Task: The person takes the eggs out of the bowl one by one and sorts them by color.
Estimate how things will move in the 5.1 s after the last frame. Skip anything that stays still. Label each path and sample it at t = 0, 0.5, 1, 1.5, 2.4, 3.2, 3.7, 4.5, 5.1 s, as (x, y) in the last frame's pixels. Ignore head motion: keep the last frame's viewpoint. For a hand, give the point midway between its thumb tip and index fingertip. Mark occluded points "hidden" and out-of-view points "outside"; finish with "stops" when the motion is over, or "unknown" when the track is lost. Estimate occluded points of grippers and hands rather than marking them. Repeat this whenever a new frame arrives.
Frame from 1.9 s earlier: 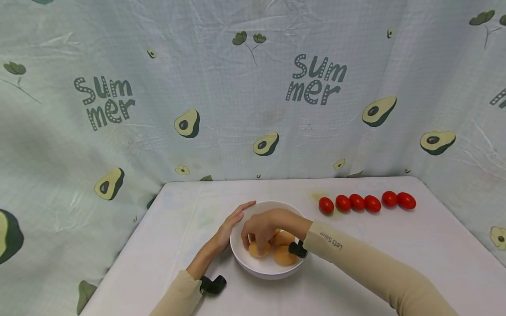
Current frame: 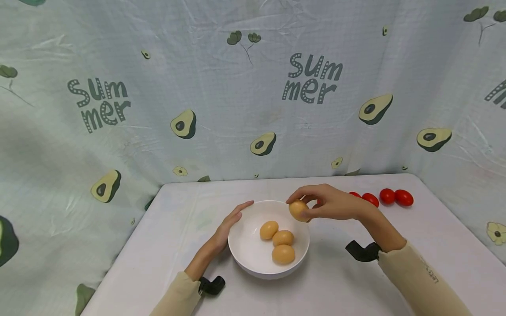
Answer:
tan egg: (300, 211) (329, 210) (333, 222) (332, 229) stops
tan egg: (269, 230) (269, 230) (269, 230) (269, 230) (269, 230) (269, 230) (269, 230) (266, 232) (260, 237)
right hand: (290, 212) (321, 210) (327, 222) (326, 227) (329, 225) (310, 210) (263, 210) (259, 231) (254, 238)

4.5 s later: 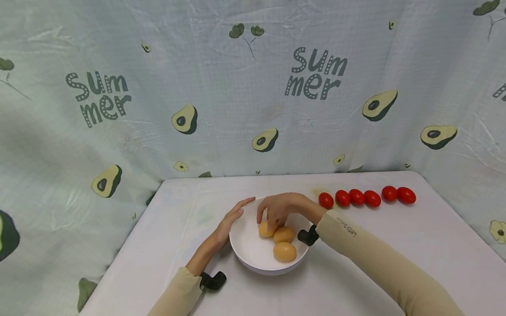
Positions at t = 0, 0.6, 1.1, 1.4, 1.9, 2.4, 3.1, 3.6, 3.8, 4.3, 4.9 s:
tan egg: (267, 229) (262, 234) (261, 225) (267, 219) (288, 210) (317, 208) (350, 207) (357, 214) (357, 218) (355, 222) (353, 222)
right hand: (260, 228) (255, 235) (258, 226) (262, 221) (283, 210) (309, 206) (343, 204) (351, 211) (350, 214) (348, 218) (348, 218)

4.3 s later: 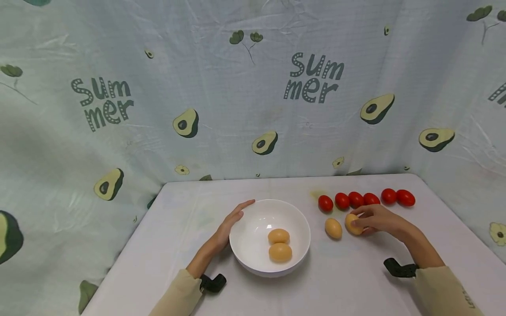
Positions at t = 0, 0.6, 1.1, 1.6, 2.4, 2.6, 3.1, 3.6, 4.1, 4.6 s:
right hand: (347, 220) (347, 220) (348, 222) (351, 222) (351, 207) (347, 203) (331, 205) (315, 210) (280, 215) (262, 231)

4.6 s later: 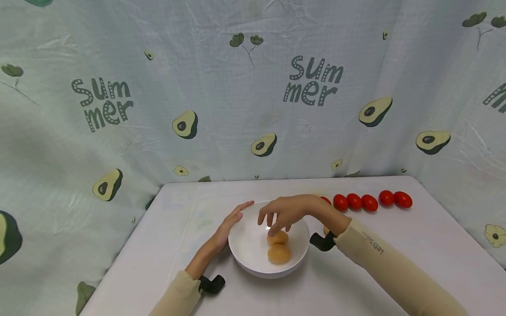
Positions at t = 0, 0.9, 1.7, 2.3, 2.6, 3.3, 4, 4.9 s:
tan egg: (277, 238) (268, 239) (267, 236) (275, 223) (286, 218) (326, 209) (354, 210) (372, 216)
right hand: (262, 232) (261, 243) (259, 240) (267, 225) (277, 219) (315, 208) (344, 208) (362, 213)

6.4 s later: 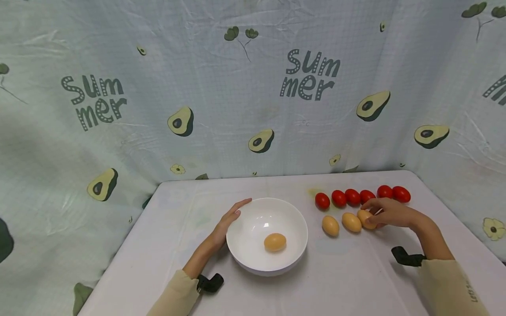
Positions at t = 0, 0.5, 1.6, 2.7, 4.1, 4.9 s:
right hand: (360, 218) (360, 217) (348, 193) (295, 200) (255, 228) (261, 246)

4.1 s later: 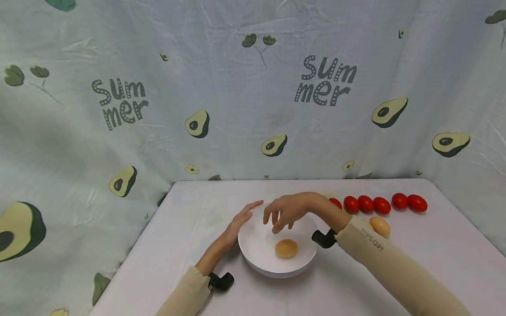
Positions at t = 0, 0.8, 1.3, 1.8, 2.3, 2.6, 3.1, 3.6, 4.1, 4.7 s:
tan egg: (286, 248) (286, 248) (286, 252) (287, 254) (287, 249) (287, 241) (296, 229) (311, 220) (332, 217) (366, 213)
right hand: (266, 230) (272, 248) (278, 252) (280, 254) (279, 250) (279, 244) (288, 232) (302, 221) (320, 216) (356, 209)

